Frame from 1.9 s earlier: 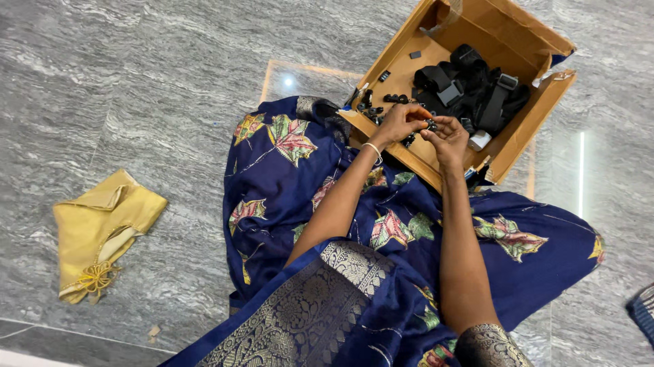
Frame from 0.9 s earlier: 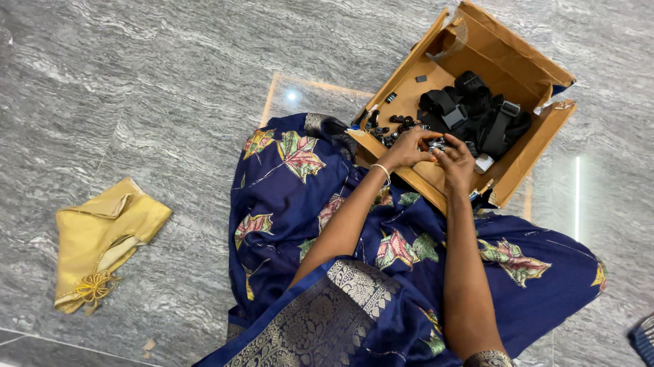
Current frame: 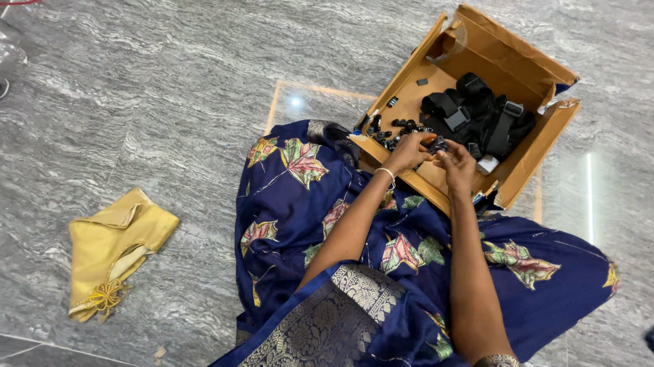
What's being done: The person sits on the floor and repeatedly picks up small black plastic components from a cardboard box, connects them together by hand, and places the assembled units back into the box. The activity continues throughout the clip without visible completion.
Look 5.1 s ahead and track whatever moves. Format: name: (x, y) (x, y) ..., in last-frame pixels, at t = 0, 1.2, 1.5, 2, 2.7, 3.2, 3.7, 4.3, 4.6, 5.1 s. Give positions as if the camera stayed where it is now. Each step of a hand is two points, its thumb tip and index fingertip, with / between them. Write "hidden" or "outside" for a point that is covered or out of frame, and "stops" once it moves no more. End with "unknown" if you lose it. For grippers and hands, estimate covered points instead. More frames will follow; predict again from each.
left hand: (433, 155)/(435, 135) (438, 147)/(446, 141) (443, 162)/(450, 145) (446, 152)/(451, 142) (443, 142)/(445, 139) (438, 140)/(439, 139) (440, 145)/(440, 142) (445, 147)/(446, 145) stops
right hand: (442, 152)/(447, 142) (452, 154)/(455, 148) (455, 161)/(457, 157) (451, 162)/(456, 153) (454, 157)/(460, 149) (452, 154)/(458, 144) (450, 153)/(459, 145) (449, 159)/(449, 155) (455, 154)/(452, 153) (449, 154)/(452, 148)

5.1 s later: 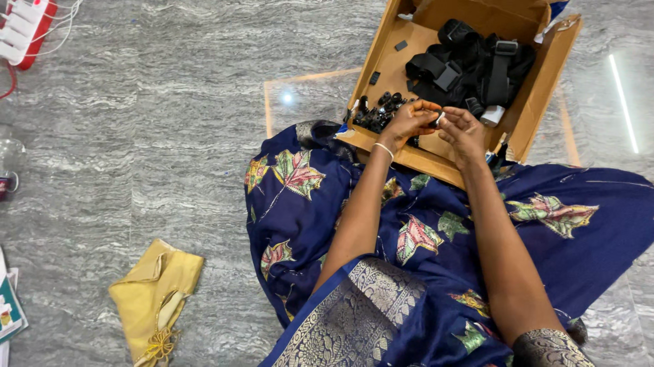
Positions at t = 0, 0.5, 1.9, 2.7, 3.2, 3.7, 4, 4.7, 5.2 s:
black plastic mount with silver ring: (438, 119) (442, 125) (378, 101) (424, 106) (425, 109) (425, 109) (427, 107) (428, 110) (430, 105)
left hand: (435, 113)/(437, 110) (441, 121)/(443, 120) (373, 98)/(371, 94) (422, 103)/(422, 97) (422, 106)/(423, 102) (423, 107)/(422, 104) (425, 108)/(424, 104) (424, 109)/(426, 103) (429, 114)/(428, 102)
right hand: (442, 120)/(445, 111) (438, 128)/(447, 120) (394, 107)/(391, 100) (439, 112)/(440, 105) (434, 113)/(436, 106) (433, 113)/(436, 107) (436, 112)/(437, 105) (448, 104)/(436, 105) (439, 111)/(438, 106)

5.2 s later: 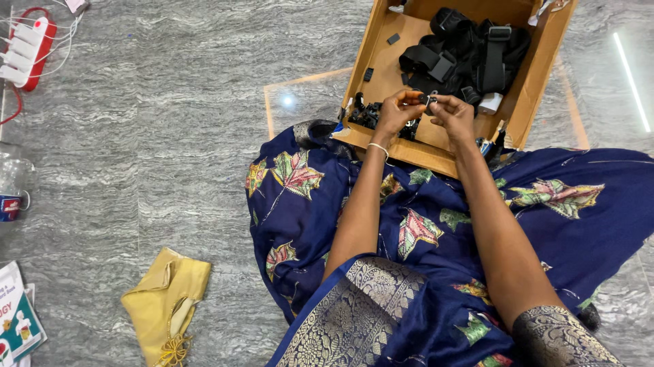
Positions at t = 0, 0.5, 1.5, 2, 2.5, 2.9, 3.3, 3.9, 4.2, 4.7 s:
left hand: (424, 109)/(422, 96) (423, 109)/(420, 96) (416, 103)/(411, 89) (415, 97)/(413, 87) (417, 101)/(412, 89) (411, 96)/(406, 87) (416, 105)/(415, 90) (420, 107)/(417, 93) (416, 102)/(416, 94) (418, 101)/(418, 91)
right hand: (433, 105)/(433, 100) (430, 108)/(433, 95) (432, 108)/(434, 99) (433, 107)/(436, 98) (432, 109)/(436, 100) (431, 108)/(435, 99) (431, 108)/(434, 99) (430, 106)/(431, 100) (424, 107)/(425, 102) (417, 109)/(420, 105)

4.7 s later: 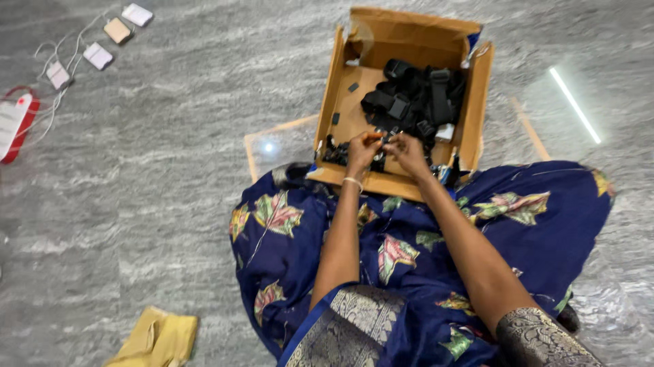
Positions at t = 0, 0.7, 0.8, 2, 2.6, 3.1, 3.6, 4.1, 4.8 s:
right hand: (385, 146)/(388, 142) (395, 142)/(395, 141) (394, 143)/(395, 143) (399, 139)/(397, 143) (399, 138)/(397, 140) (395, 142)/(395, 140) (390, 146)/(393, 147) (394, 140)/(394, 130) (393, 147)/(393, 138)

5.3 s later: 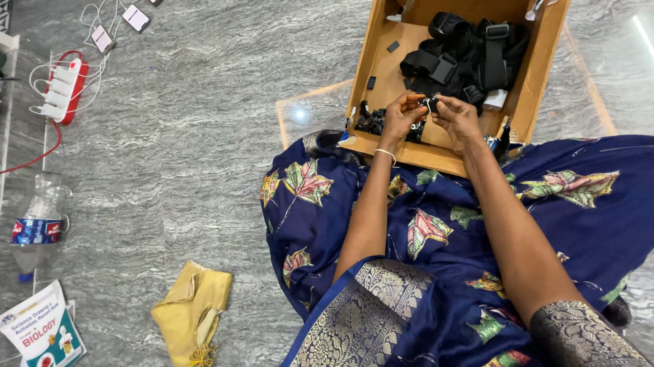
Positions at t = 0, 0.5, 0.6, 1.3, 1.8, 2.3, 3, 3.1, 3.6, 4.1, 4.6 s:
left hand: (425, 108)/(423, 98) (426, 114)/(423, 104) (428, 118)/(423, 105) (427, 124)/(426, 114) (424, 114)/(426, 95) (427, 114)/(424, 100) (427, 111)/(425, 99) (428, 111)/(424, 96) (423, 105)/(422, 93) (417, 104)/(421, 93) (426, 103)/(419, 97)
right hand: (439, 104)/(436, 98) (433, 110)/(433, 103) (433, 112)/(435, 106) (428, 123)/(429, 117) (431, 113)/(429, 105) (430, 112)/(430, 102) (431, 109)/(435, 101) stops

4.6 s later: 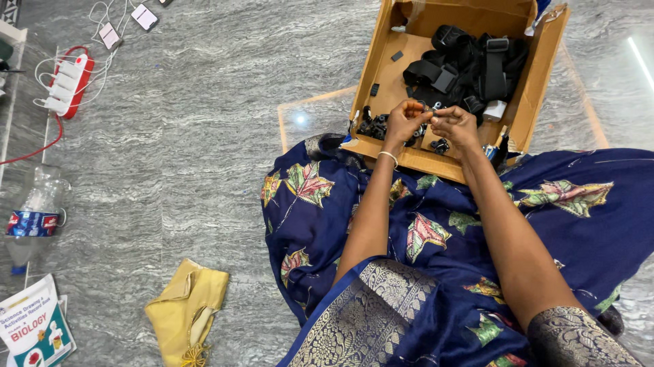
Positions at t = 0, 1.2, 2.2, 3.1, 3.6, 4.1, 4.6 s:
small black plastic connector: (439, 146) (439, 146) (438, 143) (435, 132) (435, 132) (432, 131) (434, 117)
left hand: (429, 112)/(422, 106) (424, 111)/(425, 106) (423, 132)/(427, 120) (426, 134)/(423, 127) (423, 129)/(423, 125) (425, 123)/(423, 117) (432, 115)/(430, 108)
right hand: (434, 120)/(437, 113) (434, 122)/(438, 116) (434, 150)/(445, 138) (429, 137)/(433, 130) (427, 139)/(428, 134) (433, 123)/(435, 120) (434, 115)/(436, 113)

